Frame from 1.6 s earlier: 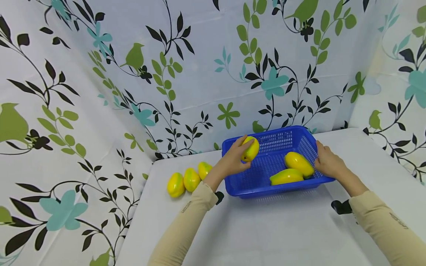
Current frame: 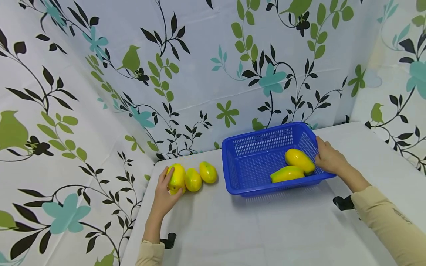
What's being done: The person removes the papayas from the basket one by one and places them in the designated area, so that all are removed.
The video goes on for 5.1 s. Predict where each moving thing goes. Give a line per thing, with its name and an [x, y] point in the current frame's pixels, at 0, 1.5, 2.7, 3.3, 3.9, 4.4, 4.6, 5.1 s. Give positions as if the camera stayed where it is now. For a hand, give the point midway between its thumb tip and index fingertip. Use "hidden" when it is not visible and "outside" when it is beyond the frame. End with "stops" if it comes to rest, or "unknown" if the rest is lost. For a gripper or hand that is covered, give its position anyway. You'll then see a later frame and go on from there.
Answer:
yellow papaya: [176, 177] [165, 193] [167, 193] [165, 200] stops
left hand: [175, 177] [165, 193] [170, 182] [185, 169] [199, 162] [208, 157] [213, 154] [226, 146]

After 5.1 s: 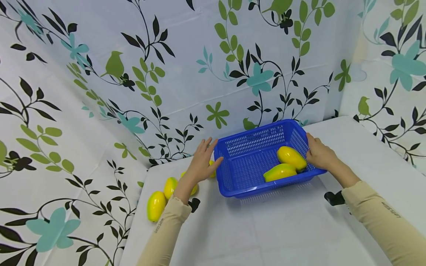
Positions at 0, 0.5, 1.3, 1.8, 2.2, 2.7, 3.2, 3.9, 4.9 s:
yellow-green papaya: [280, 173] [280, 173] [280, 173] [280, 173] [280, 173] [281, 173] [282, 174] [276, 172] [248, 164]
left hand: [216, 148] [228, 147] [250, 148] [265, 153] [275, 159] [285, 166] [286, 172] [279, 171] [248, 160]

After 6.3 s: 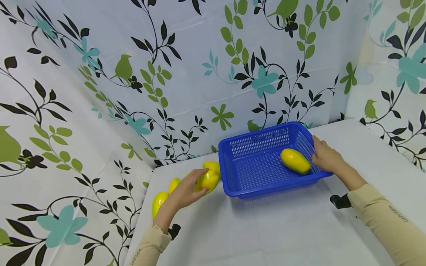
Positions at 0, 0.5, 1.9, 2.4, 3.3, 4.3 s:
yellow-green papaya: [208, 182] [211, 193] [211, 200] [208, 197] stops
left hand: [205, 179] [210, 190] [212, 190] [208, 177] [231, 161] [268, 155]

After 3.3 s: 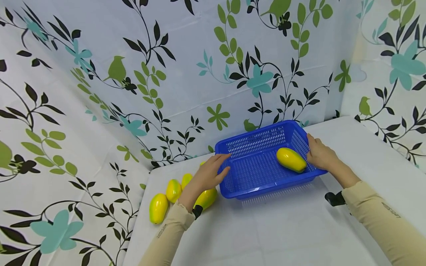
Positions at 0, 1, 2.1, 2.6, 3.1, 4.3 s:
left hand: [227, 161] [264, 155] [293, 152] [299, 154] [298, 160] [291, 162]

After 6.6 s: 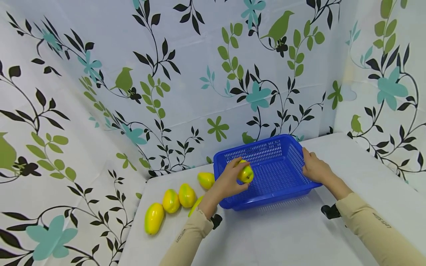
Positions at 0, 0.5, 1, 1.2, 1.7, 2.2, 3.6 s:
yellow papaya: [244, 171] [233, 174] [216, 176] [214, 177] [185, 195] [174, 214] [181, 222]
left hand: [245, 173] [235, 176] [217, 178] [215, 179] [186, 197] [174, 215] [182, 221]

